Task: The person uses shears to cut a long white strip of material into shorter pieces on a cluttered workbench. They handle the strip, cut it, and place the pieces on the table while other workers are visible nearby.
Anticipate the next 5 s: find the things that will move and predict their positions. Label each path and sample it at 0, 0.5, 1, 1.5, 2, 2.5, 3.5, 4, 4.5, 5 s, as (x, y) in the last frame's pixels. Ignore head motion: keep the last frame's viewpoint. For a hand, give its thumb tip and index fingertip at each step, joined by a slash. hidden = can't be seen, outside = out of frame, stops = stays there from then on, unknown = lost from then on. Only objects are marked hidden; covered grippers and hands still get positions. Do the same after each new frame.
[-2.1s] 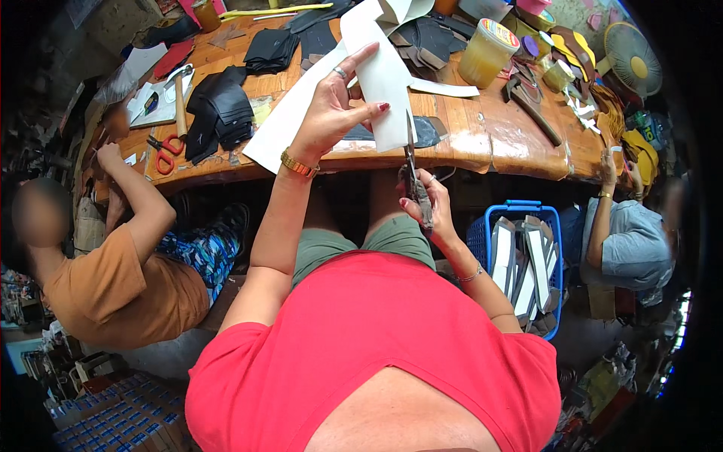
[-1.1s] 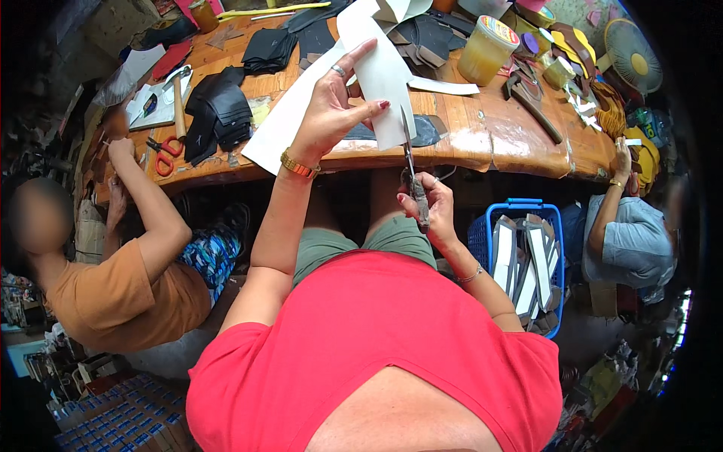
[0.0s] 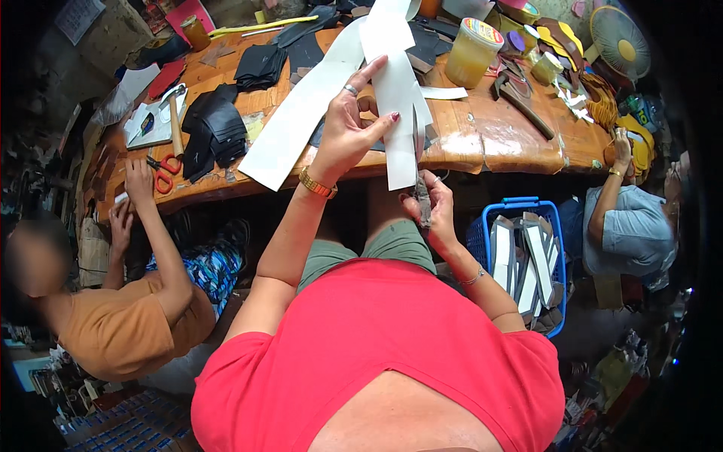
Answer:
metal shears: (418, 175) (419, 180) (433, 194) (443, 194) (442, 190) (446, 188) (450, 190) stops
long wide white strip: (386, 51) (392, 48) (404, 54) (416, 63) (421, 59) (431, 64) (447, 61) (442, 70) (444, 78) (452, 82)
left hand: (398, 120)/(384, 62) (391, 112)/(386, 65) (407, 135)/(404, 83) (427, 162)/(420, 111) (432, 132)/(428, 86) (441, 149)/(435, 89) (440, 139)/(433, 73) (439, 153)/(428, 93) (441, 158)/(433, 96) (443, 161)/(440, 98)
right hand: (401, 198)/(405, 189) (405, 206)/(410, 205) (432, 228)/(423, 222) (427, 205)/(425, 204) (424, 214)/(426, 218) (426, 210)/(426, 207) (427, 214)/(429, 201) (426, 216)/(428, 211) (431, 214)/(434, 214) (426, 210)/(431, 203)

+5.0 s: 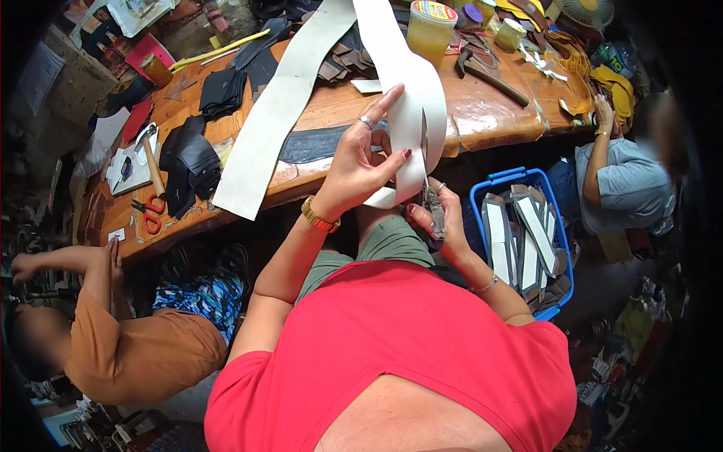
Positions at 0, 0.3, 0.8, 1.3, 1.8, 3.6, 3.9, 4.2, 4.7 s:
metal shears: (428, 185) (422, 187) (429, 180) (429, 180) (428, 176) (418, 140) (412, 141) (407, 146) (403, 140)
long wide white strip: (404, 70) (396, 71) (407, 64) (407, 61) (401, 60) (394, 61) (390, 62) (385, 63) (380, 65)
left hand: (410, 154)/(395, 89) (404, 134)/(385, 70) (416, 148)/(398, 77) (412, 131)/(393, 64) (414, 151)/(399, 82) (397, 142)/(375, 74) (399, 153)/(380, 82) (388, 132)/(360, 68) (393, 156)/(367, 87)
right hand: (406, 205)/(410, 197) (408, 218)/(410, 215) (409, 203)/(410, 193) (409, 204)/(413, 195) (412, 198)/(417, 196) (405, 208)/(414, 196) (409, 210)/(415, 200) (403, 217)/(414, 211) (401, 218)/(411, 210)

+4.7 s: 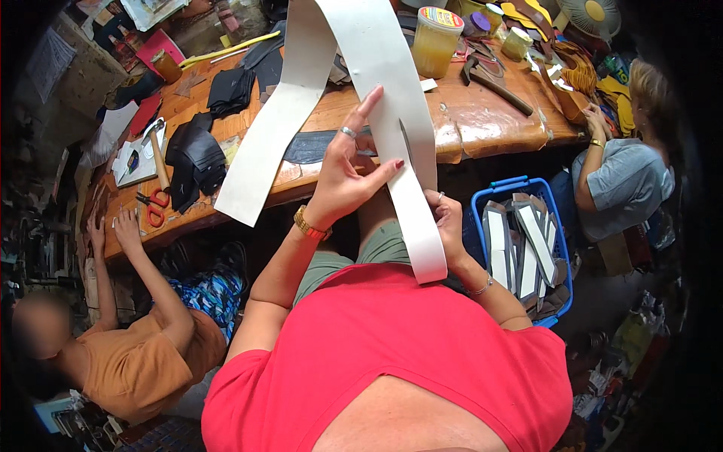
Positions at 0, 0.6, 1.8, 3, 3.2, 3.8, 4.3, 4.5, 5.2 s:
metal shears: (407, 145) (413, 150) (415, 141) (412, 179) (411, 184) (409, 178) (409, 137) (409, 146) (412, 147)
long wide white strip: (386, 70) (394, 71) (399, 77) (387, 90) (385, 89) (386, 95) (402, 88) stops
left hand: (396, 159)/(373, 91) (400, 168)/(381, 99) (397, 157)/(385, 103) (379, 155)/(356, 92) (381, 144)/(354, 80) (378, 132)/(346, 68) (388, 150)/(361, 77) (380, 124)/(352, 53) (383, 128)/(345, 48)

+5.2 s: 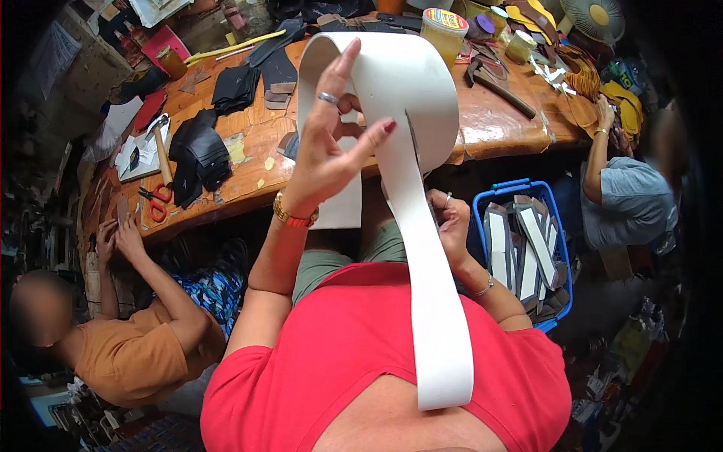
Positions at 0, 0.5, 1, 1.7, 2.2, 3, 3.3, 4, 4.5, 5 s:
metal shears: (415, 147) (423, 139) (412, 159) (410, 182) (411, 184) (401, 147) (410, 144) (406, 146) (398, 136) (398, 131)
long wide white strip: (407, 88) (416, 82) (400, 87) (391, 87) (394, 90) (394, 94) (404, 93) (395, 83) (390, 91) (394, 94)
left hand: (386, 127)/(350, 47) (389, 140)/(372, 55) (377, 129)/(349, 49) (370, 127)/(334, 48) (373, 139)/(333, 61) (368, 122)/(326, 46) (382, 132)/(343, 47) (369, 122)/(334, 34) (368, 126)/(330, 49) (374, 138)/(339, 64)
right hand: (405, 227)/(419, 216) (399, 212)/(413, 198) (400, 229)/(410, 212) (397, 225)/(410, 211) (395, 223)/(410, 214) (400, 229)/(418, 218) (396, 223)/(407, 203) (395, 217)/(412, 202) (397, 219)/(411, 209) (390, 208)/(399, 191)

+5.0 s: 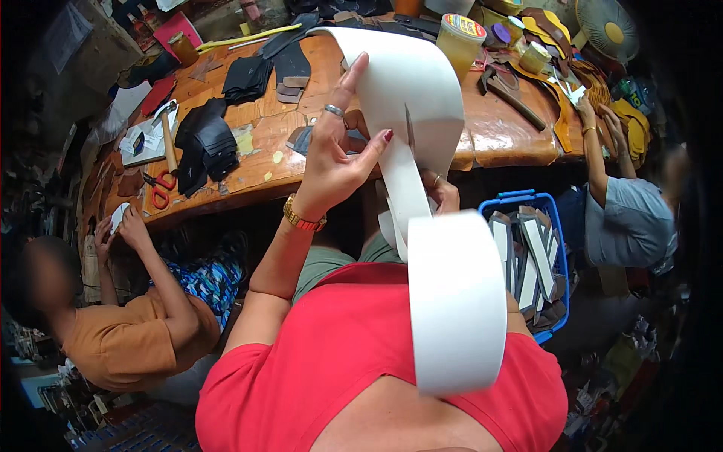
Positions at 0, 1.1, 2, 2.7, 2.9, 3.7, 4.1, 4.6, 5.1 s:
metal shears: (410, 133) (403, 105) (417, 106) (409, 116) (421, 114) (422, 125) (422, 131) (432, 131) (432, 140)
long wide white strip: (411, 96) (405, 78) (415, 66) (406, 68) (419, 67) (425, 72) (428, 81) (445, 94) (447, 106)
left hand: (387, 139)/(358, 61) (390, 118)/(351, 42) (385, 102)/(353, 23) (377, 106)/(335, 27) (392, 125)/(358, 40) (393, 121)/(365, 41) (398, 131)/(367, 50) (411, 131)/(383, 50) (411, 144)/(386, 71)
right hand: (397, 209)/(407, 193) (407, 203)/(410, 193) (415, 192)/(416, 185) (411, 197)/(414, 186) (406, 179)/(410, 167) (409, 187)/(413, 169) (413, 197)/(423, 193) (411, 194)/(421, 173) (412, 196)/(424, 185)

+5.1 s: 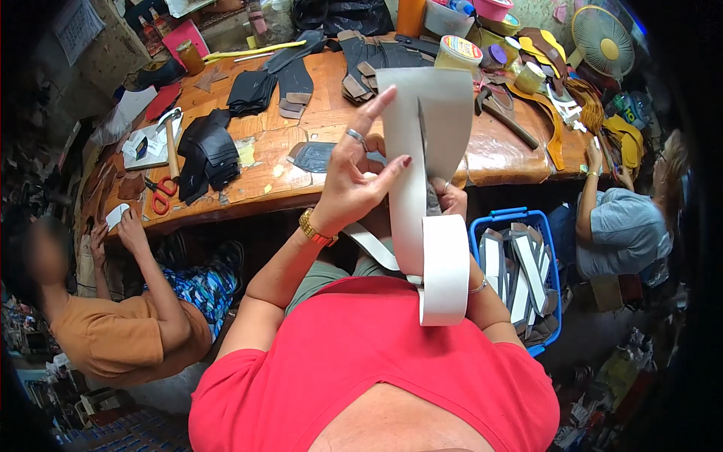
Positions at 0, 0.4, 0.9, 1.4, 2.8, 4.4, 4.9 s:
metal shears: (426, 158) (426, 167) (425, 158) (501, 139) (487, 139) stops
long wide white strip: (443, 127) (441, 140) (435, 142) (440, 161) (396, 194) (421, 194) (508, 212)
narrow white strip: hidden hidden (405, 196) (340, 237) (325, 280) (316, 264) (314, 270)
left hand: (407, 163)/(385, 93) (410, 176)/(390, 108) (405, 183)/(389, 121) (309, 189)/(297, 151) (290, 239)/(297, 233) (265, 249)/(270, 244) (244, 231)/(251, 225)
right hand: (406, 212)/(418, 202) (402, 212)/(416, 201) (410, 194)/(417, 192) (499, 157)/(512, 163) (399, 248)/(391, 234) (407, 250)/(410, 230) (484, 253)/(491, 224)

